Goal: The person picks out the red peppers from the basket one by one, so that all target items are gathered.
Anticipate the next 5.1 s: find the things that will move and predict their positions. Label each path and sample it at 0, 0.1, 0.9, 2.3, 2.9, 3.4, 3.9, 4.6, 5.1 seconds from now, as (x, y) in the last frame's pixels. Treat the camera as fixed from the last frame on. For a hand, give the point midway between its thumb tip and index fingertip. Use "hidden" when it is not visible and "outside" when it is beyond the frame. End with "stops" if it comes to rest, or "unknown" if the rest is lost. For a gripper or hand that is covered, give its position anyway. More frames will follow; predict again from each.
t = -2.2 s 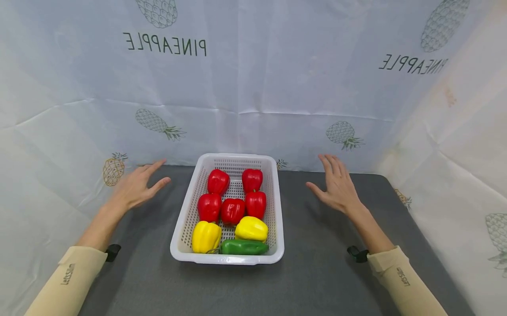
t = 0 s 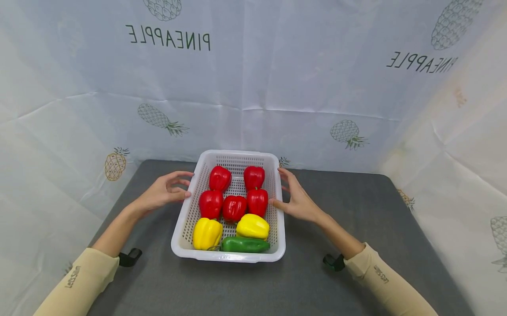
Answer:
white plastic basket: (233, 205) (233, 206) (234, 207) (242, 213) (245, 215) stops
red bell pepper: (220, 178) (220, 178) (219, 181) (218, 190) stops
left hand: (189, 186) (190, 187) (190, 192) (194, 207) (196, 211) stops
right hand: (273, 186) (273, 186) (273, 188) (277, 187) (279, 183) (279, 182) (274, 176) (256, 167) (238, 168)

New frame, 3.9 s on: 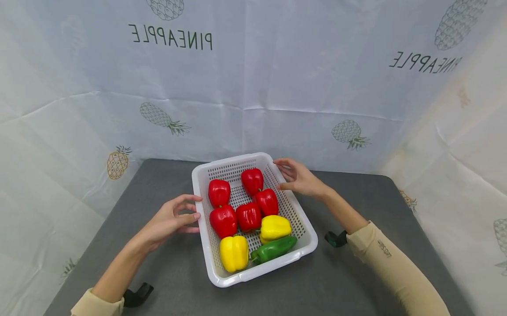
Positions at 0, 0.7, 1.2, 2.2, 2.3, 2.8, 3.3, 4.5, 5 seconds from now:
red bell pepper: (219, 193) (219, 193) (219, 193) (219, 193) (219, 193) (219, 193) (219, 193) (220, 191) (221, 182)
right hand: (275, 176) (257, 166) (239, 167) (217, 181) (216, 182) (213, 187) (212, 190) (213, 188) (214, 179)

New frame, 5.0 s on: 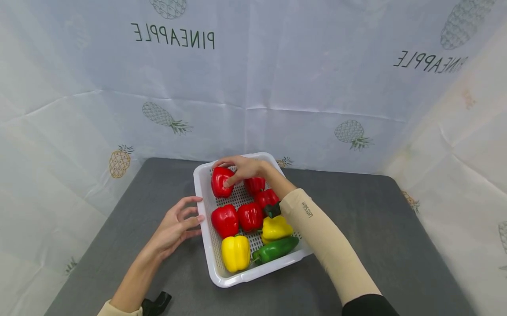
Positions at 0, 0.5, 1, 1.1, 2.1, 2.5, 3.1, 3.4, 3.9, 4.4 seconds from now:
red bell pepper: (223, 182) (221, 176) (228, 169) (231, 168) (261, 160) (276, 158) (298, 157) (305, 159) (309, 166) (311, 170)
right hand: (216, 179) (215, 173) (225, 165) (227, 163) (261, 156) (277, 153) (301, 151) (307, 154) (310, 162) (312, 165)

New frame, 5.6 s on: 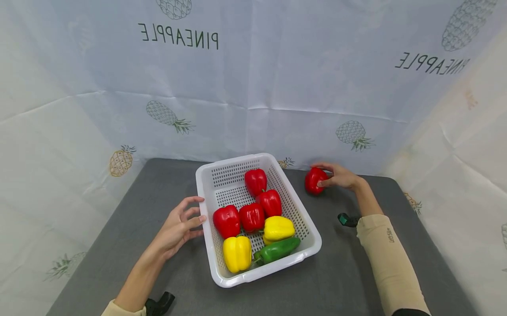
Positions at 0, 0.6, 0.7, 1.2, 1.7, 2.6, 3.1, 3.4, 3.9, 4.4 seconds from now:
right hand: (315, 176) (314, 174) (313, 174) (313, 173) (315, 170) (306, 156) (292, 151) (283, 150) (265, 154) (253, 161)

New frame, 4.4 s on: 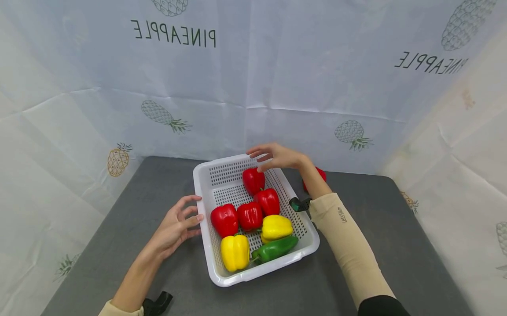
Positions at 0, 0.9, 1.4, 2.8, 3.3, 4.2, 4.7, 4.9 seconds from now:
red bell pepper: (253, 180) (253, 180) (253, 180) (238, 186) (239, 189) (231, 192) stops
right hand: (252, 163) (245, 173) (246, 177) (234, 180) (232, 182) (232, 185) (224, 189) (224, 191)

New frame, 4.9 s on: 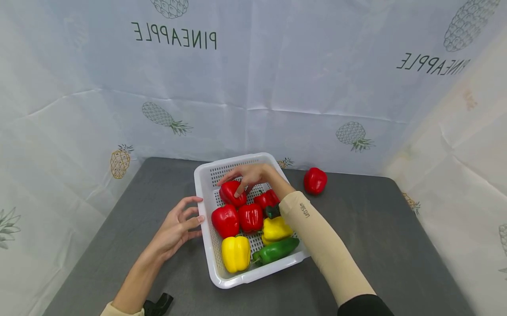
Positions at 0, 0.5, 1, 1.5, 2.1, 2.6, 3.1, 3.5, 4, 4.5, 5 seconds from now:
red bell pepper: (232, 194) (233, 195) (236, 187) (244, 176) (263, 166) (282, 160) (304, 160) (322, 162) (338, 167) (343, 175) (340, 181)
right hand: (225, 193) (226, 193) (229, 184) (240, 171) (261, 161) (283, 154) (307, 155) (326, 157) (343, 163) (347, 168) (343, 176)

